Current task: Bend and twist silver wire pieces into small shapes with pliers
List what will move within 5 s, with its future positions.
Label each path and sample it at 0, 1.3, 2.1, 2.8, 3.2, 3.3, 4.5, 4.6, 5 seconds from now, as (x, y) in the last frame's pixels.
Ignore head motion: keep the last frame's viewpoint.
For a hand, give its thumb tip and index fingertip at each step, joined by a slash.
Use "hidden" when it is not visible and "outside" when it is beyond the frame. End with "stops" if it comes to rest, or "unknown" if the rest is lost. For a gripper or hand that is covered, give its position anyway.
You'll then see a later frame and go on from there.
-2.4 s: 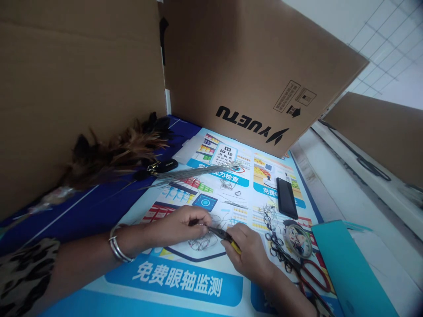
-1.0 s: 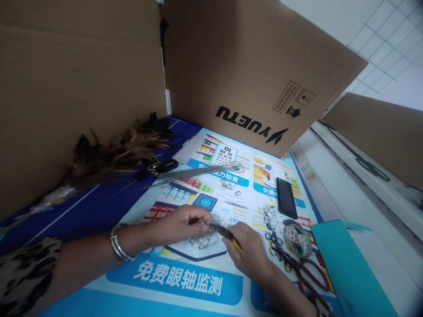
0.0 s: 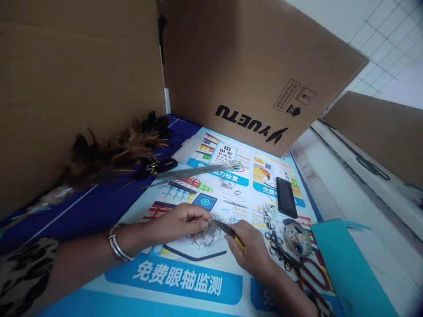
yellow-handled pliers: (231, 233) (233, 237) (227, 244) (229, 251) (228, 250) (227, 251) stops
silver wire ornament: (206, 232) (208, 244) (203, 249) (203, 258) (201, 256) stops
left hand: (209, 225)/(212, 228) (211, 242)/(214, 240) (204, 250)/(205, 245) (204, 259)/(203, 248) (203, 257)/(201, 247) (202, 256)/(200, 247) (201, 257)/(198, 247) stops
right hand: (228, 237)/(228, 234) (231, 242)/(229, 236) (225, 250)/(223, 243) (224, 256)/(222, 250) (223, 256)/(221, 251) (223, 257)/(221, 252) (220, 258)/(219, 252) stops

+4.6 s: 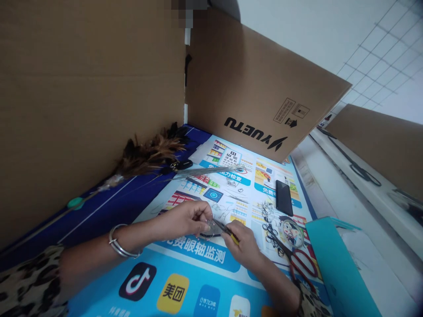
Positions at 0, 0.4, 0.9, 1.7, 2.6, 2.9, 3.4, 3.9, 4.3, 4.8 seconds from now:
left hand: (211, 227)/(208, 221) (210, 227)/(208, 221) (209, 230)/(205, 222) (211, 226)/(211, 222) (209, 223)/(209, 223) (208, 221)/(207, 223) (207, 220)/(206, 222) stops

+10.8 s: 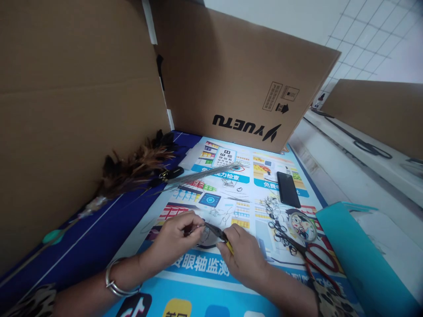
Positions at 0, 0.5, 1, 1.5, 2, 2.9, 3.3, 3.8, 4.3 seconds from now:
silver wire ornament: (207, 236) (206, 235) (206, 236) (208, 235) (206, 236) (201, 240) (199, 241) (200, 241) (204, 238)
left hand: (200, 226)/(201, 232) (199, 227)/(200, 232) (200, 228)/(202, 231) (203, 224)/(204, 230) (206, 225)/(202, 232) (205, 233)/(203, 236) (205, 236)/(202, 238) (205, 232)/(202, 235) (205, 229)/(200, 235)

